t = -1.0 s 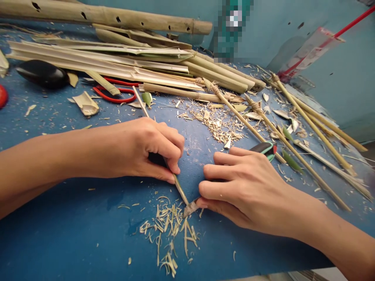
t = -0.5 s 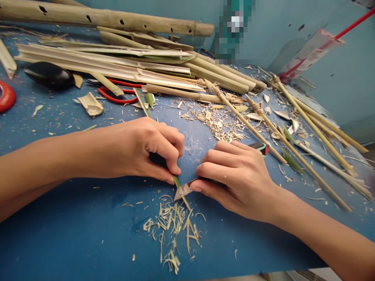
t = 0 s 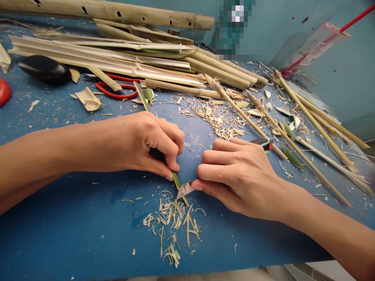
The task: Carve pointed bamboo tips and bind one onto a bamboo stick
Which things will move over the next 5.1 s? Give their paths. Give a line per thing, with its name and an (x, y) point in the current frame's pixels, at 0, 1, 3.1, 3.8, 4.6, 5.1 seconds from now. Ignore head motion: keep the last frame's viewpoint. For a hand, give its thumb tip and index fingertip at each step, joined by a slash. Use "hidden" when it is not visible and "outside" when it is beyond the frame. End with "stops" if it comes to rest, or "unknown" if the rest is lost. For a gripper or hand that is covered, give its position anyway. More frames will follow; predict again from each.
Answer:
flat green-backed bamboo strip: (162, 144) (162, 148) (165, 158) (165, 153) stops
green and black utility knife: (227, 168) (232, 167) (239, 177) (227, 174) (226, 179) (229, 181)
left hand: (174, 168)/(173, 177) (169, 172)/(168, 178) (171, 190)/(167, 187) (173, 185)/(171, 185) stops
right hand: (190, 183)/(210, 186) (195, 182)/(209, 179) (199, 200)/(208, 196) (185, 186)/(200, 193) (186, 190)/(209, 199) (187, 199)/(213, 205)

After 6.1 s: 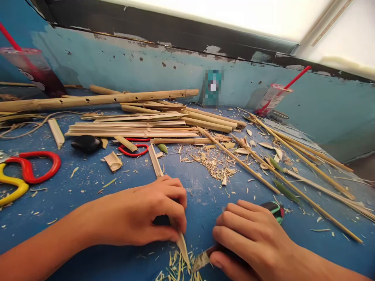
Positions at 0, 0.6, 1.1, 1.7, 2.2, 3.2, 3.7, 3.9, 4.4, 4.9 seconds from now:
flat green-backed bamboo strip: (169, 205) (173, 198) (172, 197) (173, 198) (172, 203) (177, 200) (177, 201) (175, 202) (173, 199) (173, 197)
green and black utility knife: (241, 234) (236, 226) (231, 225) (232, 226) (233, 222) (239, 222) (242, 227) (239, 225) (233, 222) (236, 226)
left hand: (179, 240)/(184, 241) (185, 252)/(181, 242) (188, 250)/(177, 244) (192, 251)/(176, 245) (182, 248)/(176, 249) (189, 246)/(183, 243) (187, 246)/(183, 240) (186, 244)/(185, 240) (184, 244)/(177, 243) (183, 240)/(175, 242)
right hand: (212, 250)/(219, 251) (201, 245)/(217, 247) (193, 244)/(214, 248) (197, 254)/(218, 258) (196, 241)/(209, 242) (202, 246)/(224, 251) (205, 257)/(229, 259) (204, 243)/(223, 247) (195, 247)/(214, 247) (198, 251)/(221, 257)

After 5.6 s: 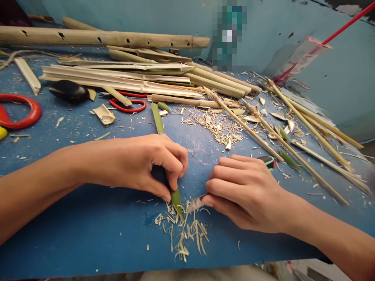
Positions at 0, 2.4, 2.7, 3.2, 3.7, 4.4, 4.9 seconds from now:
flat green-backed bamboo strip: (166, 161) (149, 88) outside (268, 28) (259, 43) hidden hidden
large red and yellow scissors: (12, 117) (221, 79) (260, 125) (236, 159) (265, 141) (247, 185) (253, 183)
left hand: (172, 196)/(172, 197) (147, 97)/(149, 79) (135, 63)/(124, 49) unknown

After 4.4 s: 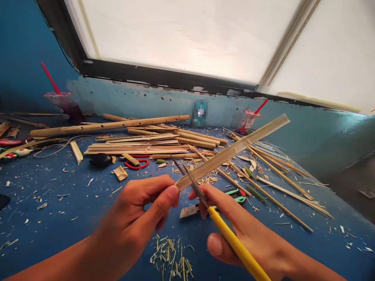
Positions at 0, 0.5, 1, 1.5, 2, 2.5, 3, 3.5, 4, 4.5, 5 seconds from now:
flat green-backed bamboo strip: (227, 154) (228, 154) (224, 158) (235, 151) (227, 147) (235, 144) (236, 144) (227, 142) (230, 138) (234, 150) (232, 151)
large red and yellow scissors: (217, 219) (218, 215) (214, 215) (219, 208) (215, 204) (216, 204) (218, 203) (214, 200) (213, 200) (214, 202) (216, 204)
left hand: (177, 186)/(167, 221) (180, 184)/(172, 218) (187, 184)/(175, 211) (200, 173)/(189, 203) (197, 165)/(183, 194) (199, 167)/(185, 197) (199, 163)/(189, 192) (197, 161)/(188, 185) (196, 161)/(183, 189) (197, 162)/(191, 189) (195, 167)/(193, 195)
right hand: (197, 250)/(188, 206) (202, 251)/(188, 205) (194, 223)/(193, 206) (199, 224)/(199, 209) (201, 214)/(204, 207) (197, 211)/(199, 204) (199, 214)/(197, 201) (200, 211)/(209, 205) (192, 212)/(196, 202) (194, 207)/(185, 194) (195, 217)/(189, 203)

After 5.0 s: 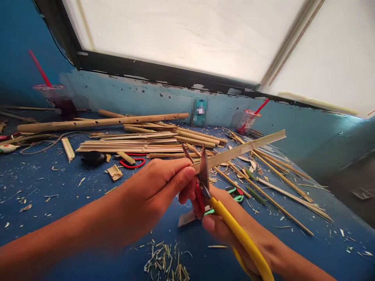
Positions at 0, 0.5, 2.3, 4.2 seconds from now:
flat green-backed bamboo strip: (237, 151) (245, 146) (243, 145) (208, 173)
large red and yellow scissors: (218, 208) (216, 213) (208, 209) (205, 205)
left hand: (196, 167)/(192, 199) (197, 166)/(191, 198) (201, 168)/(178, 207) (195, 181)/(176, 186)
right hand: (195, 223)/(188, 206) (195, 228)/(186, 206) (189, 238)/(188, 211) (192, 220)/(199, 230)

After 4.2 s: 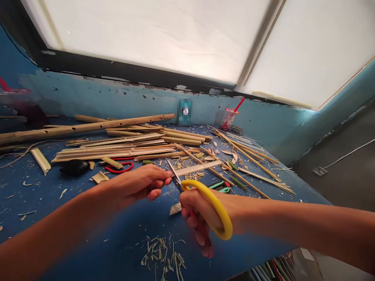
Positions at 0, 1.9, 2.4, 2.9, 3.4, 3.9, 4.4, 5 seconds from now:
flat green-backed bamboo strip: (195, 169) hidden (186, 169) stops
green and black utility knife: (206, 195) (206, 195) (206, 195) (206, 195) (198, 201) (202, 199) (204, 202) (205, 196)
large red and yellow scissors: (196, 199) (174, 158) (120, 176) (16, 212) stops
short pointed bamboo tip: hidden (149, 173) (145, 172) (152, 180) (161, 190) (159, 197) (165, 204) (175, 214)
left hand: (182, 176)/(165, 184) (158, 176)/(147, 185) (154, 174)/(151, 173) unknown
right hand: (182, 211)/(189, 218) (137, 169)/(156, 181) unknown

